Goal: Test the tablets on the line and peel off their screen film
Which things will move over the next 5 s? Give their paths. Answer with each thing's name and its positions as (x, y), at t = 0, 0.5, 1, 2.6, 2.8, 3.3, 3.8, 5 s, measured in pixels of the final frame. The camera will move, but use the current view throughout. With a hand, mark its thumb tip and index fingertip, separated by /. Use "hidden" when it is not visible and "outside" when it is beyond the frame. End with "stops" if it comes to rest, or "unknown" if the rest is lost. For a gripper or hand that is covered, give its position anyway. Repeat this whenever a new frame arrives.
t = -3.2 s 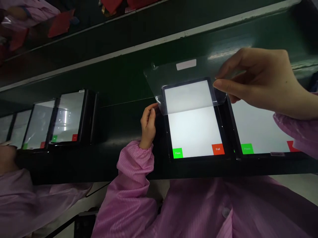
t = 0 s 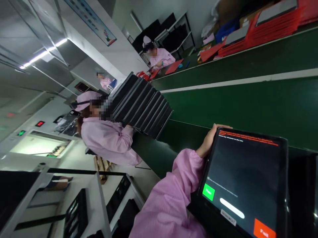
left hand: (215, 119)/(228, 128) (215, 118)/(228, 129) (218, 118)/(227, 129) (206, 169)/(202, 145) (230, 139)/(232, 130) (217, 141)/(219, 137) (220, 142)/(226, 138) (252, 153)/(252, 137)

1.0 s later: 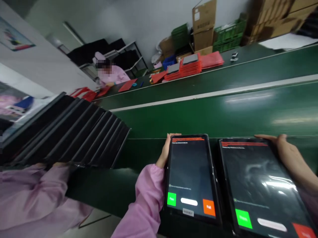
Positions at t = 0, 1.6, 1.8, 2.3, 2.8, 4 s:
left hand: (170, 130)/(178, 137) (166, 178)/(161, 157) (178, 145)/(180, 137) (171, 149)/(174, 145) (175, 149)/(179, 144) (194, 150)/(193, 139)
right hand: (276, 130)/(254, 140) (271, 196)/(254, 186) (235, 152)/(229, 142) (239, 154)/(234, 151) (234, 153)/(227, 149) (271, 151)/(259, 134)

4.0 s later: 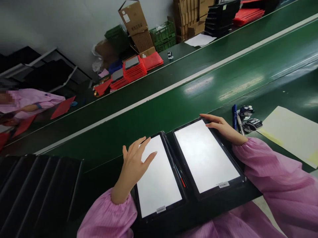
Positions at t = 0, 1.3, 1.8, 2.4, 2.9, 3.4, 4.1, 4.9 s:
black tablet: (157, 175) (146, 193) (159, 176) (143, 113) (153, 119) stops
black tablet: (206, 155) hidden hidden (174, 104) (181, 105) stops
black tablet: hidden hidden hidden (159, 170) (159, 170) (164, 180) (137, 195) (131, 188)
left hand: (153, 152)/(151, 141) (133, 194)/(146, 187) (139, 182)/(141, 174) (131, 117)/(134, 118) (141, 135)/(149, 141) (139, 144)/(145, 148) (117, 190)/(126, 185) (113, 186)/(111, 181)

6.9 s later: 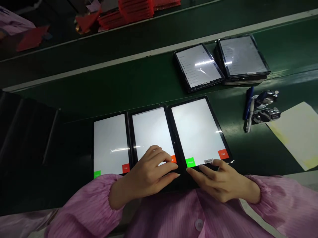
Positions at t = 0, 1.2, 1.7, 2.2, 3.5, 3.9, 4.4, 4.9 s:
clear screen film with label: (199, 132) (196, 101) (184, 82) (205, 139) (201, 163) (202, 132) (202, 132) hidden
clear screen film with label: (152, 136) (152, 136) (152, 136) (152, 136) (152, 136) (156, 170) (128, 162) (154, 141)
left hand: (177, 170)/(178, 169) (179, 97)/(178, 98) (170, 85)/(160, 88) (183, 175)/(184, 157) (157, 110)/(158, 110) (168, 208)/(174, 210) (87, 188)/(100, 190) (132, 119)/(142, 112)
right hand: (202, 179)/(193, 176) (225, 160)/(235, 145) (225, 172)/(219, 167) (201, 107)/(203, 123) (228, 174)/(224, 175) (192, 130)/(186, 115) (177, 140)/(166, 142) (156, 152)/(161, 160)

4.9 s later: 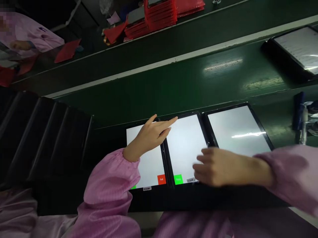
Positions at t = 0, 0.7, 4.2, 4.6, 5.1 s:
clear screen film with label: (186, 149) (181, 104) (189, 146) stops
clear screen film with label: (147, 157) (147, 157) (125, 170) (151, 159) (138, 102)
left hand: (168, 127)/(175, 118) (152, 120)/(154, 121) (78, 169)/(82, 175) (122, 141)/(126, 126) (105, 133)/(115, 125)
right hand: (196, 163)/(201, 172) (192, 94)/(201, 90) (158, 213)/(160, 210) (150, 177)/(152, 181) (139, 98)/(139, 98)

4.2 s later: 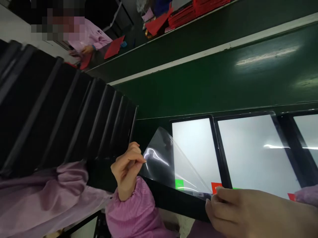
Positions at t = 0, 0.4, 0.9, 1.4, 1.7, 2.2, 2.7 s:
clear screen film with label: (171, 165) (196, 159) (190, 94) (192, 96) (194, 98) (193, 152) (193, 152)
left hand: (142, 158)/(145, 164) (175, 135)/(176, 119) (159, 124)/(162, 117) (171, 157)/(169, 148) (165, 167)/(169, 159) (154, 181)/(164, 159) (176, 181)/(165, 169)
right hand: (220, 228)/(222, 225) (208, 182)/(210, 187) (204, 88)/(209, 88) unknown

